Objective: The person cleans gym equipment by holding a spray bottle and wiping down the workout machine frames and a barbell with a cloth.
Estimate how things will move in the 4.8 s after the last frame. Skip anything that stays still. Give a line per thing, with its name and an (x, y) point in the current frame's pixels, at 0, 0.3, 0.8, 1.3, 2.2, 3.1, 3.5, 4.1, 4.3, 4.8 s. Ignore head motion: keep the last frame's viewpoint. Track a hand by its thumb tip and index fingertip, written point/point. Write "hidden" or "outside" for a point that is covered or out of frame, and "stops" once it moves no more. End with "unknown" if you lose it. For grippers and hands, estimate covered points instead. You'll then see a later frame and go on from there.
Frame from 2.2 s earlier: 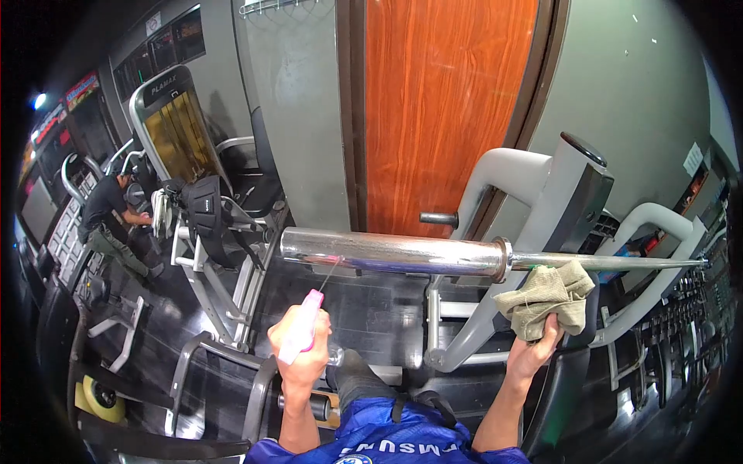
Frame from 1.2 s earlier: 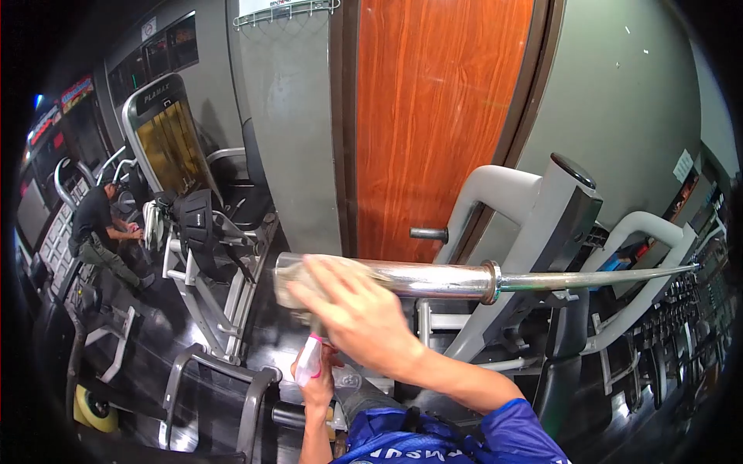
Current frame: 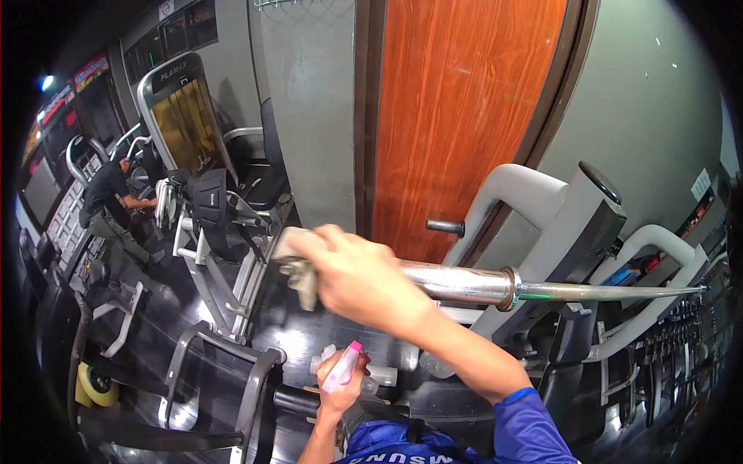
pink spray bottle: (342, 369) (346, 372) (365, 361) (373, 364) (371, 356) (391, 367) (380, 370) (376, 371) (364, 372) (333, 373)
beige cleaning cloth: (298, 267) (302, 267) (432, 272) (282, 253) (451, 278) (455, 275) (457, 290) (285, 257) (373, 270) (327, 239)
left hand: (361, 358)/(364, 360) (363, 361)/(367, 361) (384, 353)/(384, 352) (396, 351)/(394, 350) (390, 348)/(390, 350) (410, 361)/(408, 361) (400, 365)/(398, 364) (394, 365)/(395, 365) (382, 364)/(382, 363) (353, 361)/(354, 360)
right hand: (321, 269)/(310, 252) (329, 264)/(310, 244) (447, 283)/(443, 246) (298, 257)/(278, 231) (458, 301)/(447, 266) (474, 285)/(461, 251) (470, 308)/(456, 285) (307, 258)/(294, 242) (404, 269)/(374, 247) (348, 245)/(340, 230)

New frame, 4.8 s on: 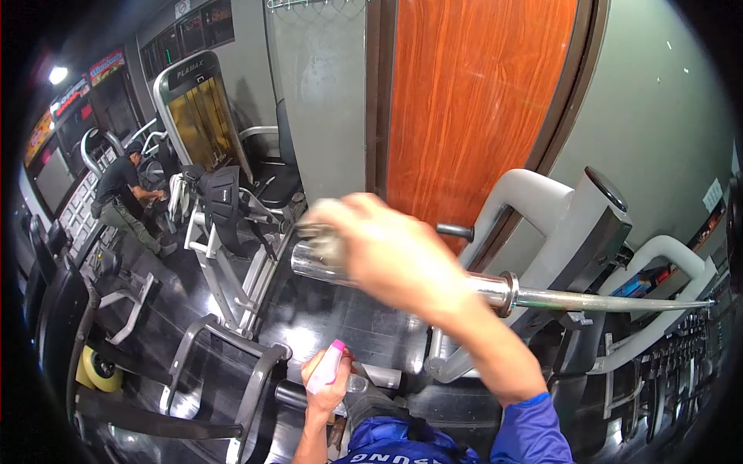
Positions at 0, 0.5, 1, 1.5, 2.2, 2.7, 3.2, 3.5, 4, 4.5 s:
pink spray bottle: (327, 368) (332, 384) (400, 376) (419, 384) (419, 388) (426, 393) (451, 394) (458, 391) (525, 334) (546, 328)
beige cleaning cloth: (322, 235) (296, 258) (529, 264) (558, 335) (497, 345) (508, 343) (528, 282) (542, 288) (595, 365) (649, 303)
left hand: (348, 358)/(350, 357) (352, 375)/(353, 372) (423, 370)/(425, 369) (442, 380)/(444, 378) (441, 386)/(445, 382) (447, 390)/(450, 385) (472, 392)/(475, 387) (480, 389)/(483, 385) (544, 335)/(551, 313) (568, 327)/(574, 300)
right hand: (342, 242)/(335, 227) (276, 310)/(262, 289) (542, 291)/(540, 256) (551, 341)/(569, 309) (506, 346)/(511, 328) (517, 341)/(509, 326) (543, 283)/(546, 262) (551, 305)/(555, 274) (582, 375)/(605, 361) (649, 307)/(672, 290)

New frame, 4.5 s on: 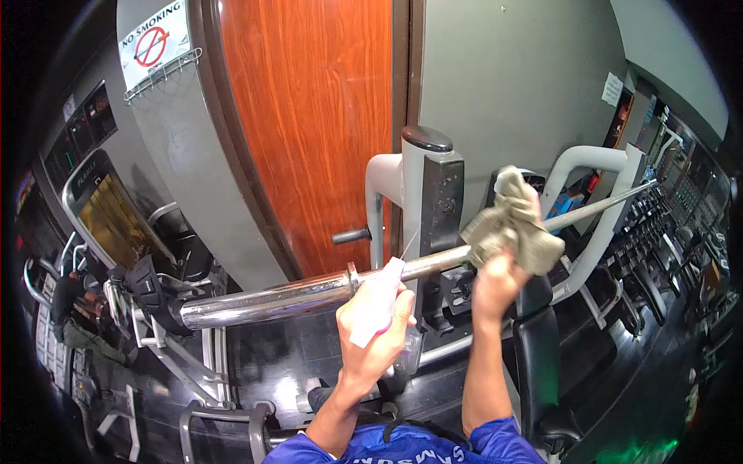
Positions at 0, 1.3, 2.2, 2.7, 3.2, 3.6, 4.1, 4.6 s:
pink spray bottle: (377, 304) (363, 371) (373, 378) (368, 375) (370, 382) (380, 383) (379, 384) (378, 376)
beige cleaning cloth: (512, 229) (461, 268) (387, 134) (436, 273) (466, 277) (459, 261) (493, 287) (429, 303)
left hand: (406, 294)/(399, 266) (392, 366)/(391, 352) (400, 374)/(402, 363) (393, 373)/(393, 364) (394, 379)/(396, 370) (405, 382)/(407, 369) (403, 384)/(404, 368) (400, 371)/(401, 361)
right hand: (515, 232)/(540, 201) (476, 266)/(456, 254) (402, 123)/(392, 116) (462, 282)/(437, 258) (490, 270)/(476, 252) (477, 266)/(458, 246) (494, 294)/(509, 271) (437, 312)/(450, 285)

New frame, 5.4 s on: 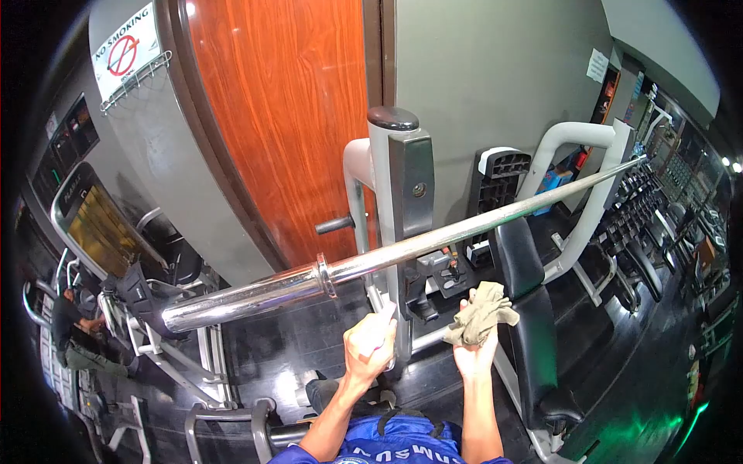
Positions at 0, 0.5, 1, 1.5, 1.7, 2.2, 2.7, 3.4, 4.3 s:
pink spray bottle: (374, 333) (366, 348) (370, 354) (367, 357) (366, 359) (370, 358) (362, 362) (367, 371) (368, 373)
beige cleaning cloth: (482, 316) (412, 287) (443, 306) (420, 305) (419, 302) (409, 310) (436, 320) (426, 335) (402, 330)
left hand: (392, 322)/(392, 306) (386, 339)/(383, 325) (390, 348)/(388, 332) (385, 353)/(382, 337) (384, 354)/(380, 338) (389, 353)/(387, 339) (380, 355)/(378, 343) (387, 366)/(386, 355) (386, 368)/(384, 355)
right hand: (494, 312)/(480, 294) (419, 299)/(432, 270) (459, 306)/(445, 281) (439, 301)/(423, 290) (432, 302)/(430, 295) (409, 310)/(410, 298) (440, 303)/(431, 293) (421, 339)/(435, 328) (403, 336)/(412, 322)

